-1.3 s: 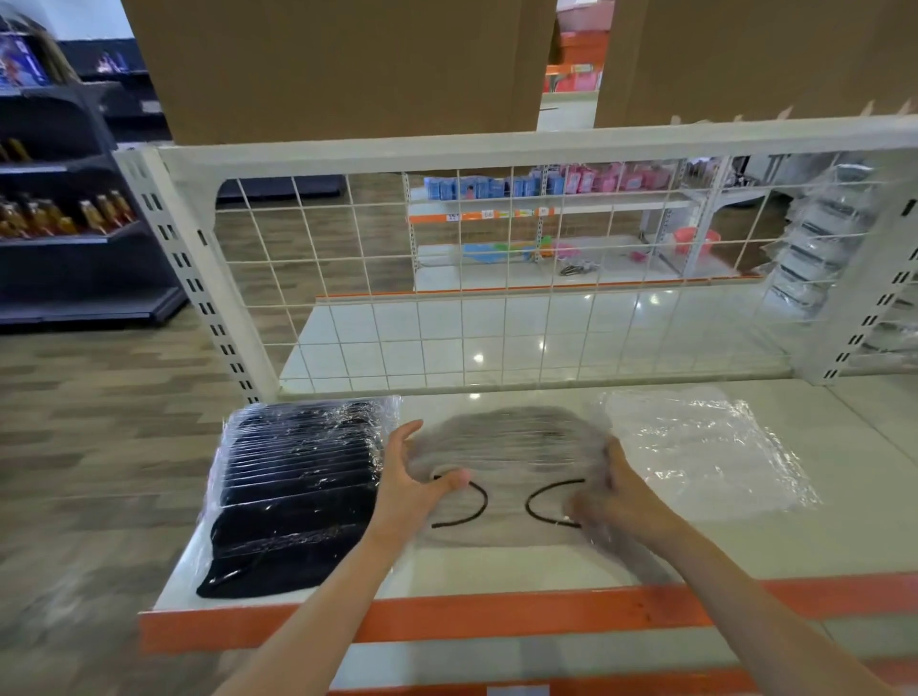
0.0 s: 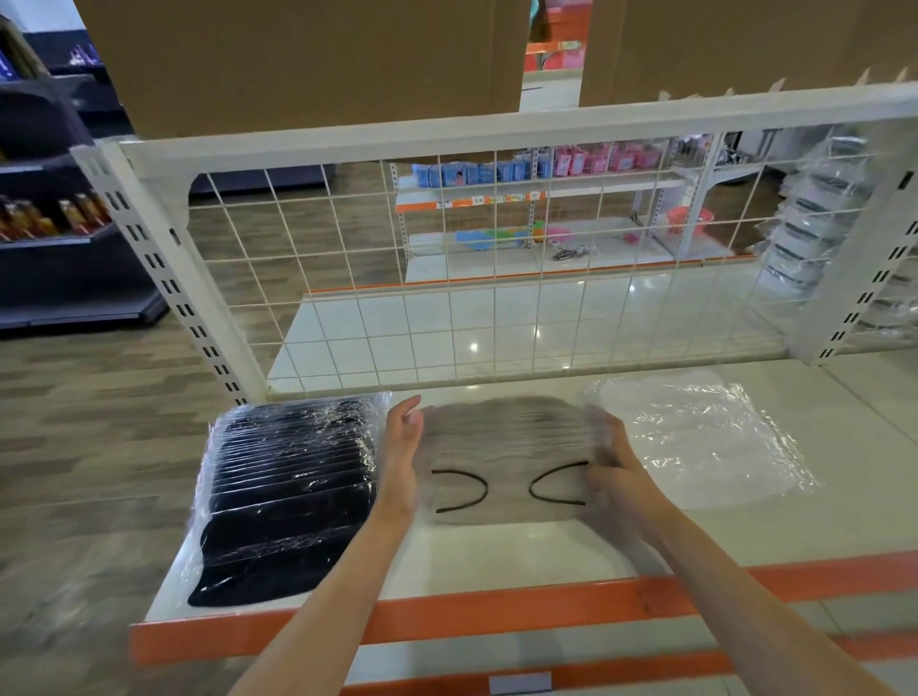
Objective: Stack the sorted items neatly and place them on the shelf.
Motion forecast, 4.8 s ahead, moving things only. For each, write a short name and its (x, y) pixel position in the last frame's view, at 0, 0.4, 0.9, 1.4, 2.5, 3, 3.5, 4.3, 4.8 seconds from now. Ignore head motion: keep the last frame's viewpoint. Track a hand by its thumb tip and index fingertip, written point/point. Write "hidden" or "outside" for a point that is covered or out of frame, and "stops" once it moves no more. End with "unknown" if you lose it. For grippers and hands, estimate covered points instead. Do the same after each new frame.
stack of wrapped grey masks with black ear loops: (509, 462) (510, 450) (513, 445) (503, 438) (498, 459) (495, 468) (487, 468) stops
stack of wrapped white masks: (697, 438) (697, 438) (697, 438) (697, 438) (697, 438) (697, 438) (701, 443) (739, 439) (747, 446)
left hand: (427, 406)/(432, 395) (459, 429)/(427, 390) (481, 477)/(438, 407) (459, 467)/(425, 399) (452, 462)/(448, 394) (507, 439)/(514, 398) (677, 460)/(613, 410) (716, 460)/(690, 425) (724, 453)/(660, 405)
right hand: (583, 480)/(577, 415) (572, 465)/(580, 413) (585, 461)/(577, 411) (558, 462)/(581, 408) (548, 449)/(544, 390) (596, 443)/(596, 402) (777, 457)/(796, 410) (780, 444)/(803, 375) (779, 441)/(778, 412)

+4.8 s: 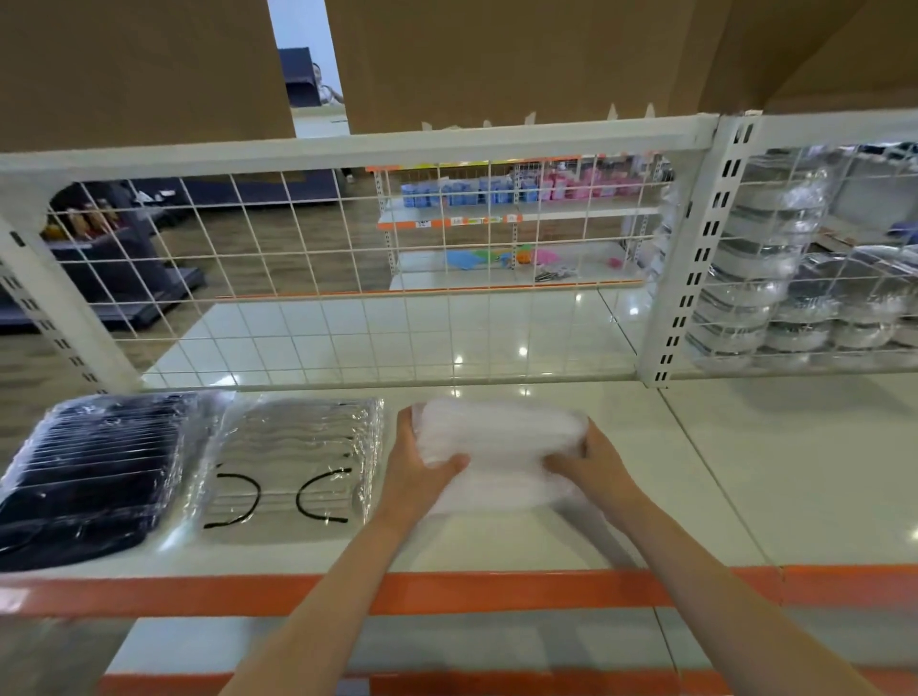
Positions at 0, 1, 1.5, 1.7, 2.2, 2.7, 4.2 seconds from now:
stack of wrapped white masks: (502, 455) (501, 465) (503, 471) (500, 461) (495, 461) (489, 446) (485, 448)
left hand: (475, 460)/(429, 411) (436, 406)/(417, 412) (423, 415)/(425, 428) (425, 418)/(434, 421) (458, 444)/(416, 424) (432, 468)/(413, 432) (440, 463)/(398, 417)
right hand: (536, 452)/(547, 425) (557, 479)/(560, 446) (562, 415)/(575, 441) (556, 403)/(558, 427) (539, 465)/(553, 443) (552, 472)/(551, 447) (546, 458)/(557, 440)

